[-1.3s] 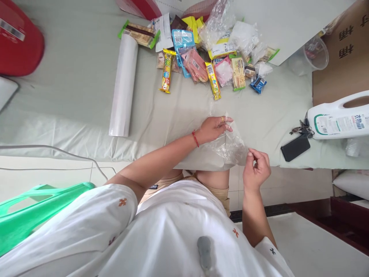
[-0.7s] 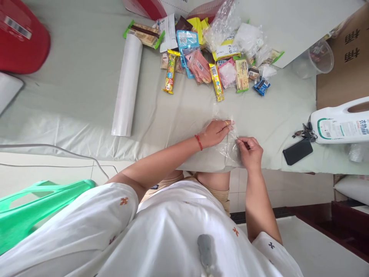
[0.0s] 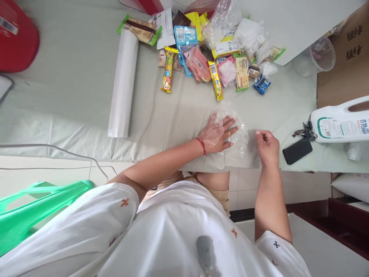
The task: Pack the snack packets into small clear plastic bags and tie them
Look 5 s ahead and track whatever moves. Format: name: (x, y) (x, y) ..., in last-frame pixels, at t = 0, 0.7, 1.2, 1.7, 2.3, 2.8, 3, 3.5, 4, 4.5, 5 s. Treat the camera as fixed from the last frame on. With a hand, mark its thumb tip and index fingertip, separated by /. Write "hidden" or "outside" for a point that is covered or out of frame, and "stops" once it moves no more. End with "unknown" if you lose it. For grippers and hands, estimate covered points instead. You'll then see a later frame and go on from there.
left hand: (232, 144)/(240, 130) (231, 143)/(239, 128) (235, 149)/(241, 130) (231, 158)/(239, 131) (231, 156)/(239, 130) (230, 157)/(240, 129) (230, 157)/(241, 129) (236, 145)/(240, 129) (235, 142)/(241, 127) (227, 130)/(224, 112) (225, 126)/(225, 113)
right hand: (254, 133)/(254, 133) (246, 133)/(249, 135) (250, 133)/(251, 135) (250, 133)/(252, 135) (244, 142)/(245, 137) (249, 137)/(251, 138) (256, 131)/(259, 132) (263, 124)/(262, 125) (255, 120)/(256, 122) (256, 116)/(256, 119) (251, 122)/(254, 126)

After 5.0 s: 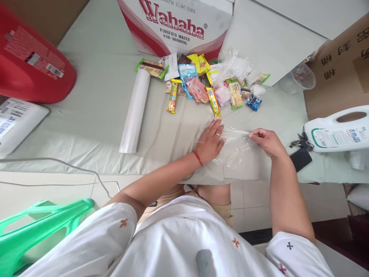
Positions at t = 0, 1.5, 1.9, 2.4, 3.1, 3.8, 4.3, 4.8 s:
clear plastic wrap sheet: (229, 144) (224, 155) (218, 149) (212, 151) (216, 153) (218, 146) (223, 152) (214, 155)
left hand: (224, 139)/(223, 128) (221, 156)/(228, 139) (205, 134)/(208, 128) (202, 133)/(207, 128) (210, 143)/(217, 138) (215, 148)/(214, 133) (217, 137)/(220, 129) (205, 141)/(203, 123)
right hand: (247, 135)/(251, 138) (227, 138)/(229, 138) (238, 128)/(242, 131) (227, 131)/(233, 131) (220, 129)/(222, 131) (242, 116)/(242, 112) (217, 193)/(214, 176) (232, 158)/(233, 144)

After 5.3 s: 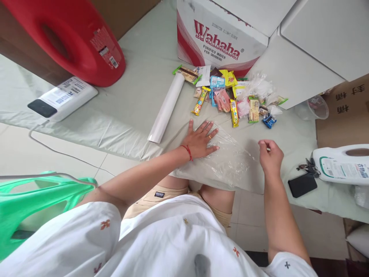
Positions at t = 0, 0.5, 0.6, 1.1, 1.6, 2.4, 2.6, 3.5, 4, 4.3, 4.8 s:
clear plastic wrap sheet: (227, 155) (222, 152) (222, 153) (222, 153) (222, 153) (222, 153) (222, 153) (222, 153) (222, 153) (220, 154) (224, 157)
yellow snack bar with barcode: (234, 113) (231, 114) (217, 103) (237, 124) (225, 142) stops
yellow snack bar with colorful lettering: (201, 102) (201, 102) (201, 102) (230, 128) (222, 150) (221, 151) (221, 151) (221, 151) (221, 151) (221, 151) (224, 152)
pink snack packet: (223, 100) (223, 100) (223, 100) (223, 100) (223, 100) (236, 113) (241, 107) (238, 136) (227, 148) (227, 149) (230, 148)
pink snack packet: (219, 102) (219, 102) (219, 102) (219, 102) (219, 102) (224, 112) (243, 120) stops
left hand: (219, 147)/(218, 130) (219, 146)/(218, 131) (218, 145)/(218, 130) (216, 139)/(220, 127) (213, 136)/(216, 123) (216, 139)/(218, 128) (216, 139)/(217, 128) (213, 136)/(216, 126) (213, 120)/(218, 119) (223, 127)/(223, 127) (216, 130)/(219, 131)
right hand: (261, 142)/(258, 142) (226, 119)/(230, 120) (212, 112)/(216, 115) (226, 132)/(234, 134) (223, 151)/(224, 143) (229, 120)/(236, 119) (235, 113)/(242, 114) (236, 136)/(239, 138) (232, 144)/(232, 137) (234, 142)/(236, 141) (229, 151)/(233, 146)

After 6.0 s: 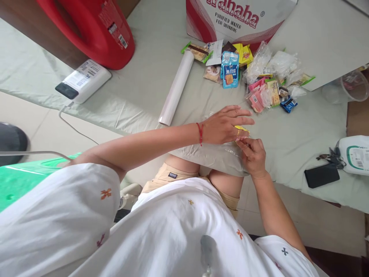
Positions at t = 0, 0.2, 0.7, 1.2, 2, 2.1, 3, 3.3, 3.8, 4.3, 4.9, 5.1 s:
clear plastic wrap sheet: (232, 145) (234, 141) (239, 141) (238, 141) (248, 141) (249, 139) (249, 141) (248, 138) (237, 131) (230, 126) stops
yellow snack bar with barcode: (240, 129) (243, 131) (243, 130) (243, 130) (245, 129) (245, 129) (246, 130) (246, 130) (244, 126) (233, 121) stops
yellow snack bar with colorful lettering: (236, 140) (238, 141) (239, 141) (239, 142) (243, 142) (243, 141) (242, 142) (242, 141) (229, 132) (226, 129) stops
pink snack packet: (241, 135) (242, 137) (242, 137) (241, 136) (244, 136) (244, 136) (245, 137) (245, 137) (239, 132) (233, 128) stops
left hand: (239, 137)/(242, 138) (238, 137)/(237, 142) (236, 137)/(233, 141) (231, 144)/(237, 142) (237, 134)/(234, 134) (237, 134)/(234, 134) (239, 134)/(234, 134) (241, 134)/(237, 134) (237, 131)/(236, 132) (235, 112)/(234, 112) (221, 110)/(217, 109) (222, 140)/(221, 136)
right hand: (243, 146)/(234, 141) (246, 151)/(239, 148) (235, 155)/(232, 152) (248, 138)/(246, 141) (252, 148)/(253, 144) (259, 146)/(259, 147) (256, 138)/(253, 140) (260, 138)/(260, 137) (240, 137)/(239, 130) (233, 138)/(236, 124) (230, 139)/(231, 124) (230, 138)/(231, 124)

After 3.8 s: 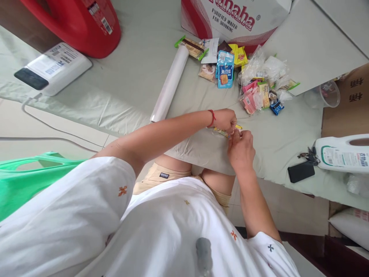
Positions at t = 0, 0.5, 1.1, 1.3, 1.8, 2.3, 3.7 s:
clear plastic wrap sheet: (231, 132) (224, 127) (223, 128) (224, 129) (227, 129) (225, 129) (222, 126)
yellow snack bar with barcode: (238, 127) (227, 122) (226, 122) (228, 123) (230, 123) (230, 123) (225, 121)
yellow snack bar with colorful lettering: (224, 133) (220, 130) (219, 130) (220, 131) (220, 131) (220, 131) (217, 128)
pink snack packet: (232, 133) (226, 128) stops
left hand: (231, 132)/(230, 132) (231, 114)/(229, 114) (217, 112)/(213, 110) (217, 140)/(216, 137) (221, 140)/(223, 133) (227, 123)/(221, 129) (215, 112)/(209, 109)
right hand: (233, 137)/(232, 131) (227, 138)/(230, 125) (224, 139)/(225, 125) (224, 139)/(225, 125) (224, 139)/(225, 126) (224, 140)/(225, 126) (228, 138)/(223, 125)

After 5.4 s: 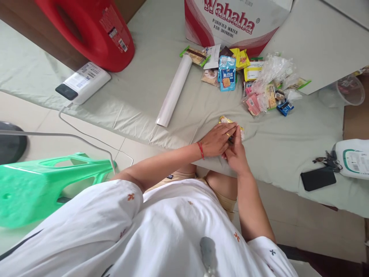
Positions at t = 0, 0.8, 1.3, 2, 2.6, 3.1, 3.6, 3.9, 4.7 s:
clear plastic wrap sheet: (232, 127) (235, 129) (248, 126) (228, 126) (235, 134) (240, 128) (233, 126) (227, 131) (238, 135)
yellow snack bar with barcode: (231, 122) (234, 125) (242, 126) (227, 132) (229, 137) (236, 128) (226, 120) (221, 134) (245, 136)
yellow snack bar with colorful lettering: hidden hidden (254, 130) (236, 130) (243, 135) (248, 124) (238, 131) (234, 132) (240, 137)
pink snack packet: hidden hidden (248, 128) (232, 132) (236, 137) (243, 129) (234, 126) (229, 131) (233, 132)
left hand: (229, 140)/(238, 129) (239, 141)/(244, 133) (246, 123)/(244, 130) (238, 113)/(236, 121) (242, 105)/(230, 119) (236, 106)/(244, 118) (240, 114)/(240, 124) (220, 90)/(235, 113) (232, 109)/(229, 115)
right hand: (228, 148)/(241, 124) (239, 146)/(238, 137) (242, 134)/(243, 124) (224, 140)/(230, 131) (224, 149)/(235, 139) (227, 136)/(231, 130) (226, 136)/(227, 130) (221, 141)/(219, 139) (248, 143)/(234, 140)

